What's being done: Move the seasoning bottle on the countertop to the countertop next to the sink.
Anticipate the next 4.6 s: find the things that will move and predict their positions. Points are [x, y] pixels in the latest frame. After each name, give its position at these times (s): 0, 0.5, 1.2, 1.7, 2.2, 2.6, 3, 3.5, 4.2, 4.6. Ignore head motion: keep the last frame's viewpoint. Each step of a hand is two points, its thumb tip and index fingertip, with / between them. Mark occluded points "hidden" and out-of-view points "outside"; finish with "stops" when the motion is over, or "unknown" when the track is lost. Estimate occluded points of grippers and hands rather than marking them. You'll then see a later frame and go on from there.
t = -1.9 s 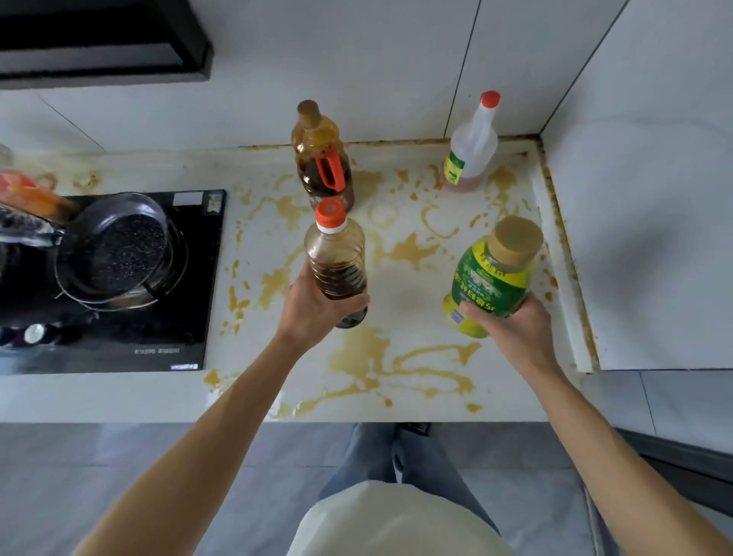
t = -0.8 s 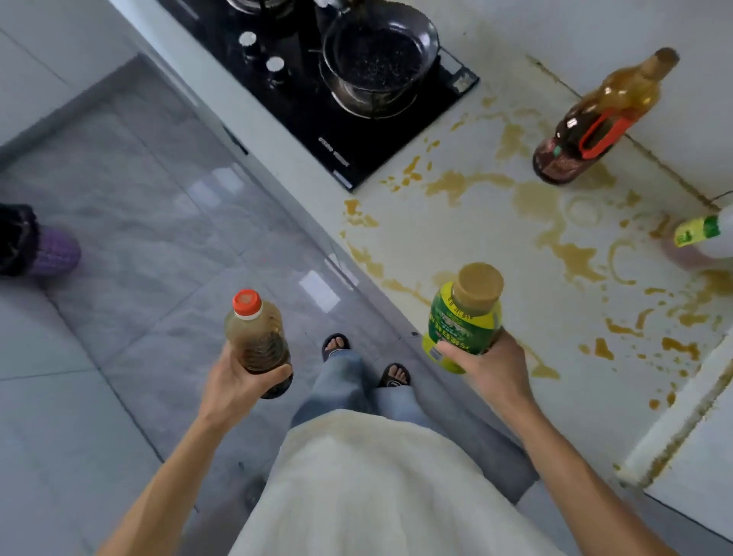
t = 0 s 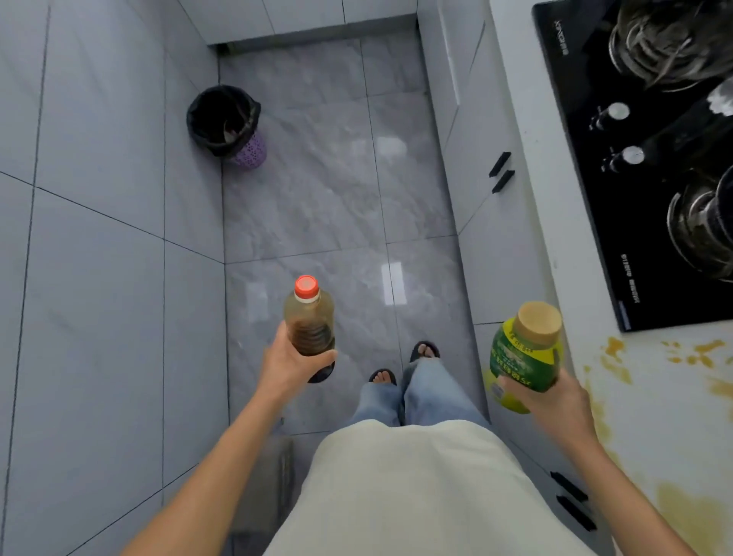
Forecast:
clear ribbed bottle of dark sauce with red cap: [310, 329] [303, 217] [259, 79] outside outside outside outside outside outside outside
yellow-green bottle with gold cap: [525, 358] [496, 198] [419, 26] outside outside outside outside outside outside outside
left hand: [337, 356]/[310, 327] [330, 247]/[303, 229] [284, 116]/[264, 106] outside outside outside outside outside outside outside
right hand: [500, 381]/[522, 367] [479, 236]/[498, 221] [411, 76]/[427, 66] [430, 14]/[446, 10] outside outside outside outside outside outside

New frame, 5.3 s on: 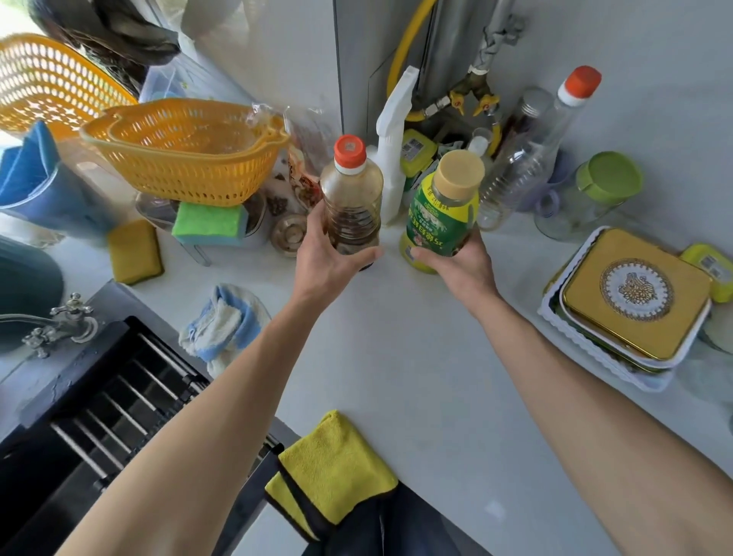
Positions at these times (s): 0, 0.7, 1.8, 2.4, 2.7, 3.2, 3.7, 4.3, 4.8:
left hand: [380, 251]/[330, 208] [330, 550]/outside outside outside outside outside outside outside outside
right hand: [413, 250]/[446, 220] outside outside outside outside outside outside outside unknown

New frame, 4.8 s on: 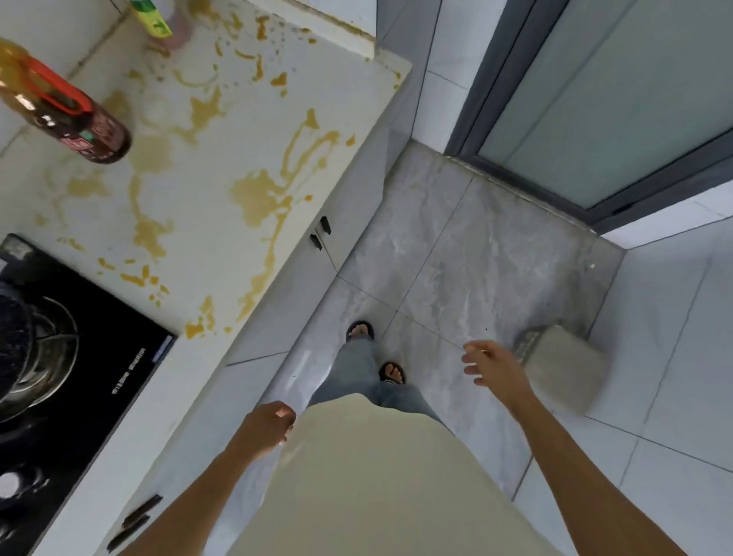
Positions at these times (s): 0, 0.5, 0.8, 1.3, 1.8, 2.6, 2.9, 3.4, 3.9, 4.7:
large amber bottle with red handle: [60, 108] [60, 108] [60, 108] [60, 108] [60, 108] [60, 108] [51, 110] [57, 111] [84, 103] [229, 255]
translucent white jug with red cap: [158, 21] [158, 21] [158, 21] [158, 21] [158, 21] [158, 21] outside [151, 1] [180, 8] [316, 103]
left hand: [283, 418]/[287, 423] [303, 315]/[307, 323] [318, 246]/[327, 252] [329, 289]/[342, 286] [276, 243]/[279, 232] [59, 106]/[28, 129] [65, 85]/[20, 104] [76, 85]/[33, 94] [99, 62]/[51, 78] [235, 220]/[197, 243]
right hand: [468, 349]/[464, 350] [453, 267]/[451, 271] [475, 246]/[476, 253] [413, 134]/[412, 139] [302, 97]/[299, 100] [149, 11]/outside [141, 15]/outside [135, 12]/outside [158, 6]/outside [312, 113]/[298, 82]

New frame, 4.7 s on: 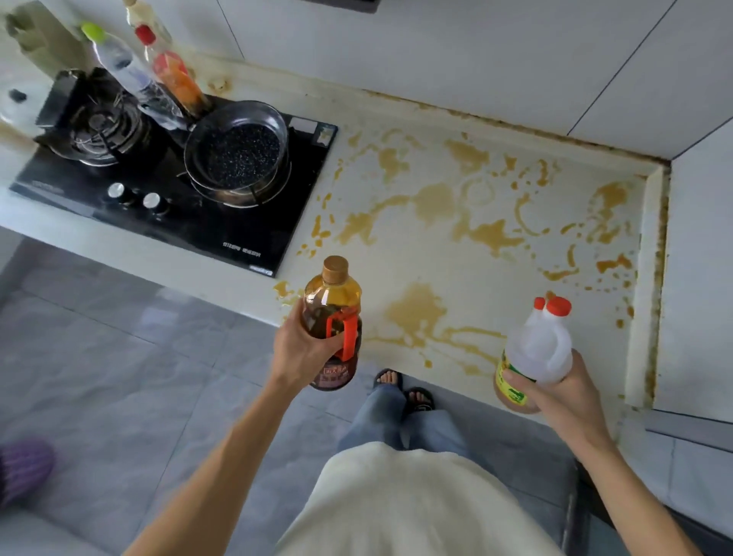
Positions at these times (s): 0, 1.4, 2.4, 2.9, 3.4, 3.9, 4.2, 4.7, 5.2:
large amber bottle with red handle: [332, 326] outside outside outside outside outside outside outside outside
translucent white jug with red cap: [535, 354] [249, 377] [18, 305] [24, 273] outside outside outside outside outside
left hand: [356, 334]/[330, 303] outside outside outside outside outside outside outside outside
right hand: [502, 376]/[539, 346] [230, 424]/[242, 370] outside outside outside outside outside outside outside

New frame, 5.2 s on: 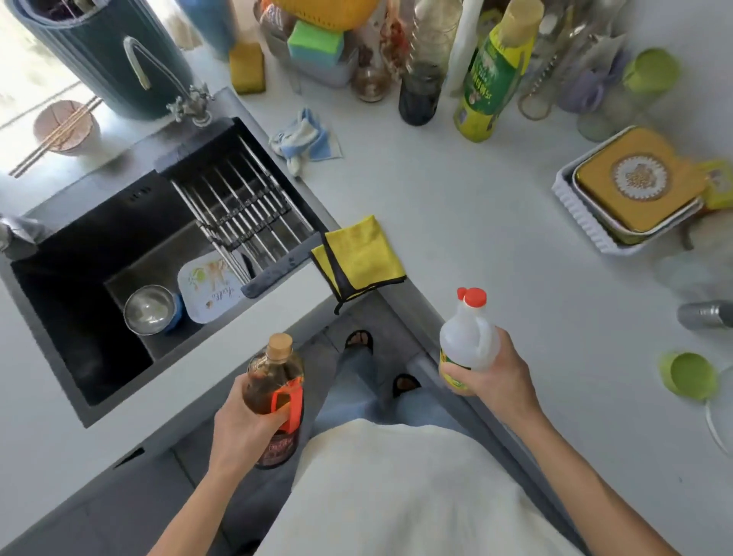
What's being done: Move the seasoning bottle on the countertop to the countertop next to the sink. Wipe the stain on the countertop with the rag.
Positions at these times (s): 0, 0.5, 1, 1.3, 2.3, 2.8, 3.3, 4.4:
large amber bottle with red handle: [275, 401] [351, 231] [449, 119] [462, 105] [452, 112] stops
translucent white jug with red cap: [468, 340] [503, 279] [514, 157] [519, 135] [518, 147] stops
yellow rag with black trim: [359, 258] [359, 258] [359, 258] [359, 258] [359, 258] [358, 257] [367, 237] [465, 512]
left hand: [289, 409]/[265, 379] [370, 249]/[355, 210] [461, 139]/[442, 105] [476, 123]/[456, 90] [322, 245]/[329, 235] [322, 296]/[301, 268] [320, 294]/[301, 267] [404, 346]/[407, 354]
right hand: [445, 369]/[469, 336] [470, 294]/[512, 268] [481, 169]/[526, 154] [486, 147]/[534, 129] [390, 276]/[384, 254] [320, 275]/[343, 229] [356, 244]/[354, 226] [476, 505]/[478, 507]

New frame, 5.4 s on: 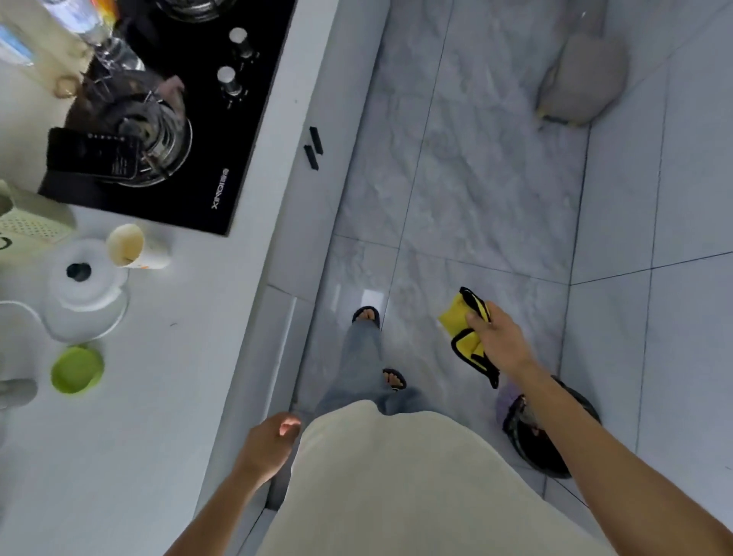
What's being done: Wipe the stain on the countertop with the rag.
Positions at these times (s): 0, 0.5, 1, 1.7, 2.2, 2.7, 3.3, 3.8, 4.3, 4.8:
yellow rag with black trim: [470, 330] [511, 304] [547, 172] [529, 28] outside outside outside outside outside outside
left hand: [293, 427]/[303, 429] [360, 217]/[364, 224] [381, 158]/[384, 172] [383, 52]/[380, 70] outside/[395, 7] [396, 37]/[401, 46] outside outside stops
right hand: [471, 315]/[471, 326] [516, 295]/[513, 302] [548, 161]/[544, 166] [528, 22]/[528, 29] outside outside outside outside outside outside

